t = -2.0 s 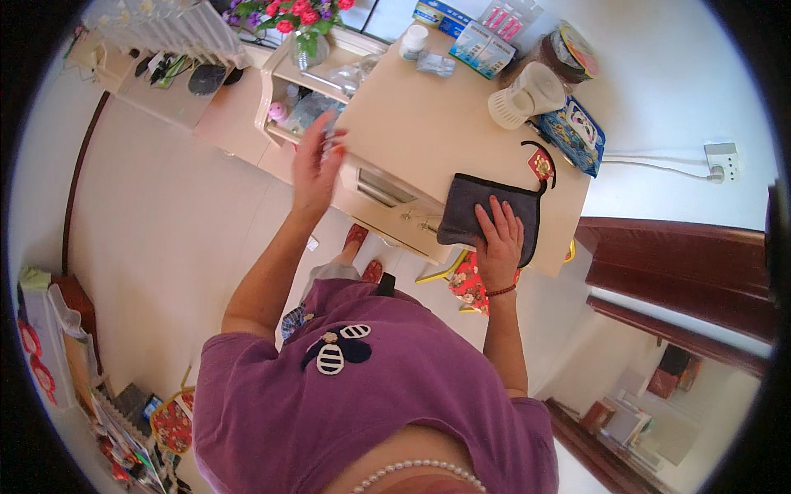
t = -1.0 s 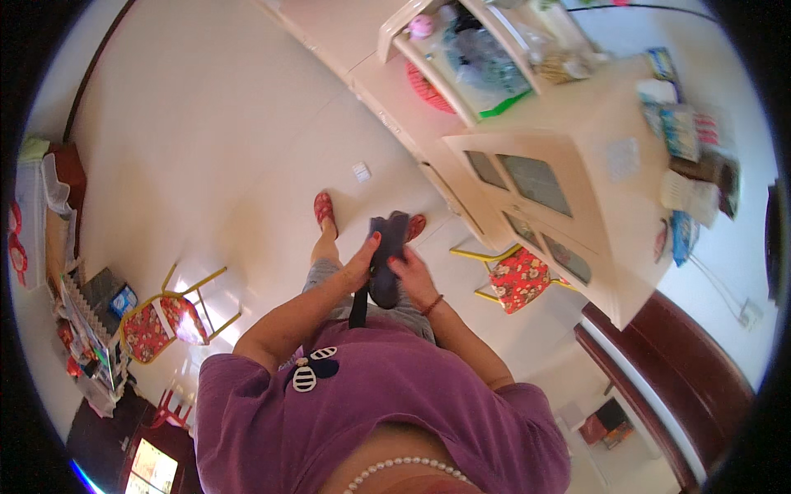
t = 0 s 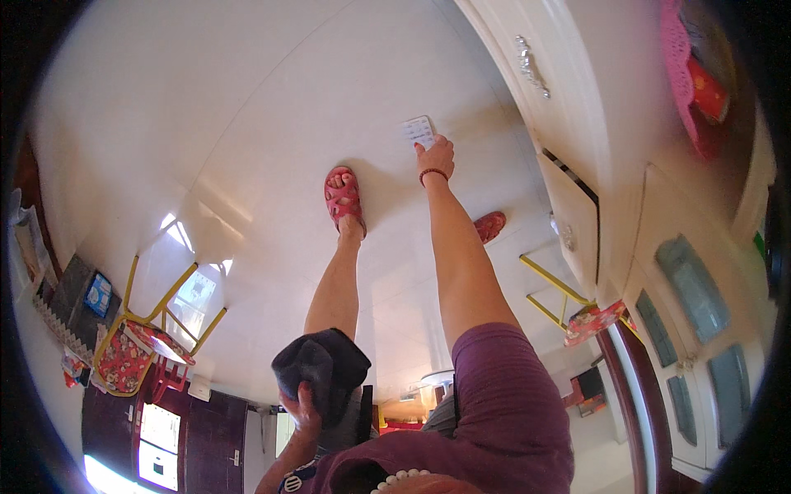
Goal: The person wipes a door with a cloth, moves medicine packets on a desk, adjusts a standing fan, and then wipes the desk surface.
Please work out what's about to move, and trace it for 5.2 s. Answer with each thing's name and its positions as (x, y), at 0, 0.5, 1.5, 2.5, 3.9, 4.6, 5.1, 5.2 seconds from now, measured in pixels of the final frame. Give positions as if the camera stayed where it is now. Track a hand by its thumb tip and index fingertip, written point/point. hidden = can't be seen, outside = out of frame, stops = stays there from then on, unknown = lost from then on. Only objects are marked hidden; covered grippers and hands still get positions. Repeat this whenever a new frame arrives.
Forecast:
blister pack of white pills: (419, 131) (392, 183) hidden hidden hidden hidden hidden hidden
left hand: (300, 383)/(292, 366) (307, 362)/(295, 341) unknown
right hand: (417, 147)/(438, 140) (396, 192)/(401, 185) unknown

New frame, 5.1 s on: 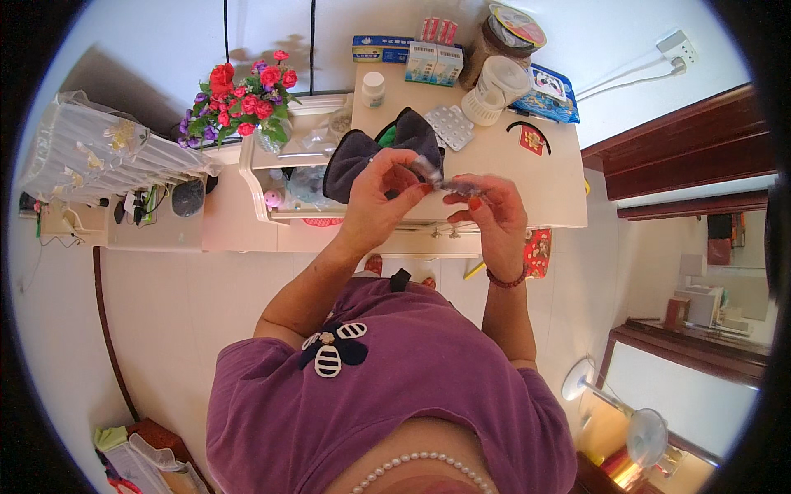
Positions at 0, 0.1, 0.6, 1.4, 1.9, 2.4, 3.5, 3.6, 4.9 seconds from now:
dark grey cloth: (377, 152) (377, 152) (388, 159) (382, 182) (374, 115) (369, 99) (372, 143) (375, 151) (359, 116)
crumpled silver blister pack: (445, 180) (431, 191) (445, 152) (481, 156) (499, 159) stops
small white pill bottle: (373, 89) (373, 89) (373, 89) (375, 89) (448, 149) (479, 156) (475, 152) (477, 153) (430, 146)
left hand: (421, 195)/(418, 159) (423, 195)/(419, 159) (394, 177)/(389, 137) (403, 207)/(405, 175) (392, 142)/(372, 119) (387, 95)/(373, 75) (398, 147)/(388, 124) (400, 158)/(391, 133) (368, 106)/(359, 88)
right hand: (467, 203)/(474, 177) (461, 216)/(460, 205) (465, 180)/(463, 171) (370, 112)/(375, 78) (440, 162)/(451, 130) (473, 168)/(491, 141) (469, 166)/(491, 139) (470, 166)/(491, 139) (440, 177)/(476, 144)

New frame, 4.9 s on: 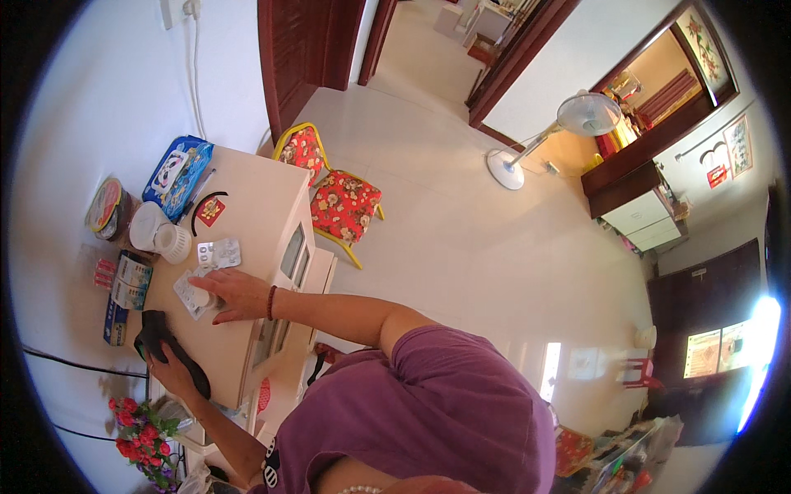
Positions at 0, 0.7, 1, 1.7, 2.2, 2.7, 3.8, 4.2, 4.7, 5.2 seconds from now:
dark grey cloth: (167, 350) (189, 382) (293, 346) (494, 175) (541, 192) (537, 191) (573, 186) (565, 174) (554, 161) (553, 161)
small white pill bottle: (203, 298) (167, 295) hidden hidden hidden hidden hidden hidden hidden hidden
left hand: (159, 341)/(146, 339) (179, 372)/(170, 385) (289, 315)/(282, 323) (498, 158)/(497, 174) (544, 177)/(547, 183) (536, 175)/(538, 183) (568, 178)/(560, 173) (558, 159)/(555, 160) (540, 141)/(544, 141) (540, 139)/(544, 139)
right hand: (218, 316)/(193, 278) (431, 314)/(426, 309) (478, 317)/(476, 313) (516, 313)/(513, 317) (543, 312)/(540, 314) (619, 188)/(615, 188) (564, 95)/(556, 92) (563, 92)/(556, 88) (572, 93)/(568, 93) (571, 96)/(567, 95)

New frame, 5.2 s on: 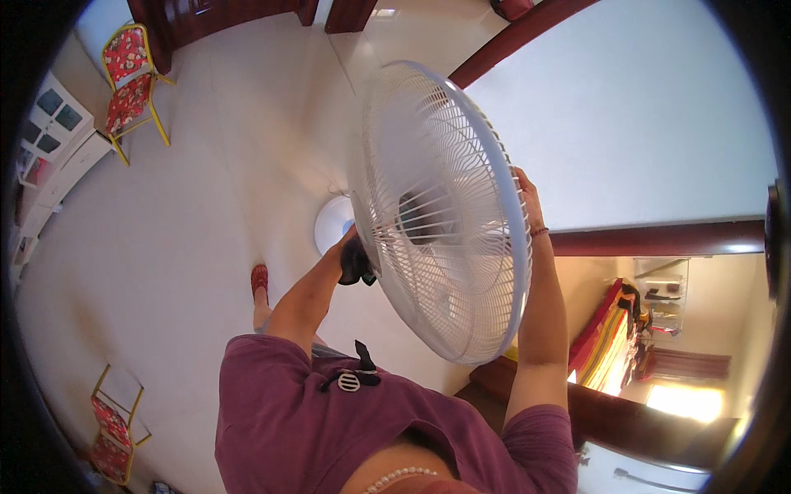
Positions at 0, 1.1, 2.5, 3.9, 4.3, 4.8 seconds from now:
dark grey cloth: (356, 262) (308, 257) (330, 313) (78, 205) (59, 187) (59, 99)
white standing fan: (442, 212) (452, 181) (442, 168) hidden hidden hidden
left hand: (366, 208)/(389, 220) (321, 218)/(334, 225) (350, 286)/(338, 241) (74, 207)/(84, 191) (60, 194)/(62, 174) unknown
right hand: (501, 181)/(494, 172) (526, 187)/(510, 177) (540, 195)/(523, 175) (82, 241)/(71, 217) (57, 190)/(53, 186) (58, 87)/(57, 93)

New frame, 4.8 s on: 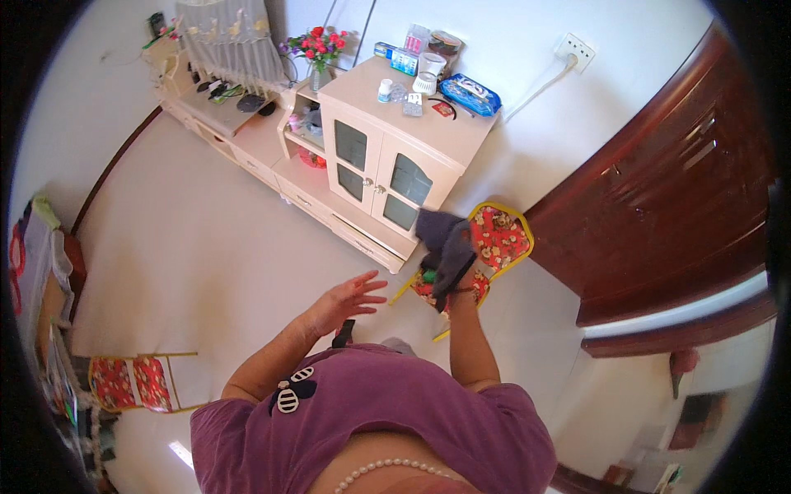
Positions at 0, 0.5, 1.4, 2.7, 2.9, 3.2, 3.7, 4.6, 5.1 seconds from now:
dark grey cloth: (446, 251) (459, 175) (470, 169) (468, 169) (467, 168) (467, 170) (475, 166) (464, 159) (465, 159)
small white pill bottle: (384, 90) (384, 90) (380, 73) (386, 52) stops
white hourglass-shaped plastic device: (429, 73) (429, 73) (429, 73) (426, 57) (413, 64) (373, 54) (367, 67) (373, 52) (373, 52)
left hand: (358, 280)/(378, 270) (345, 178)/(347, 167) (377, 96)/(376, 74) (423, 70)/(425, 59) (401, 64)/(421, 72) (373, 68)/(367, 52) (370, 86)/(355, 64) (465, 115)/(476, 95) (469, 131)/(485, 109)
right hand: (460, 238)/(448, 229) (460, 159)/(469, 153) (473, 158)/(483, 154) (478, 155)/(490, 155) (478, 155)/(491, 154) (478, 156)/(491, 155) (483, 152)/(494, 147) (462, 154)/(478, 149) (466, 153)/(480, 146)

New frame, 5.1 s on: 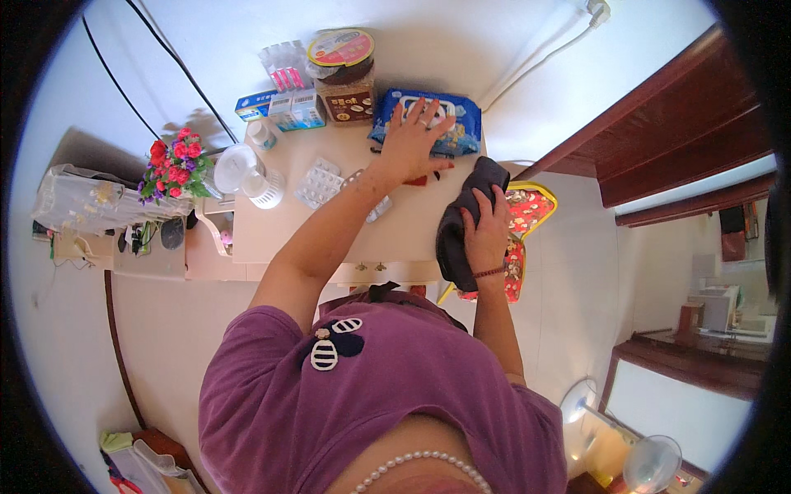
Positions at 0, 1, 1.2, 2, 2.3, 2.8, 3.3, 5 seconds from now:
dark grey cloth: (470, 222) (457, 139) (434, 124) (484, 180) (456, 133) (449, 129) (486, 186) (466, 140)
blue wet wipes pack: (426, 122) (408, 189) (409, 190) (405, 192) (408, 191) (404, 192) hidden (406, 165)
left hand: (448, 165)/(453, 117) (416, 239)/(432, 201) stops
right hand: (466, 211)/(479, 192) (436, 140)/(427, 119) (400, 134)/(390, 109) (473, 182)/(474, 159) (432, 135)/(424, 114) (418, 121)/(417, 102) (485, 179)/(485, 157) (463, 116)/(467, 101)

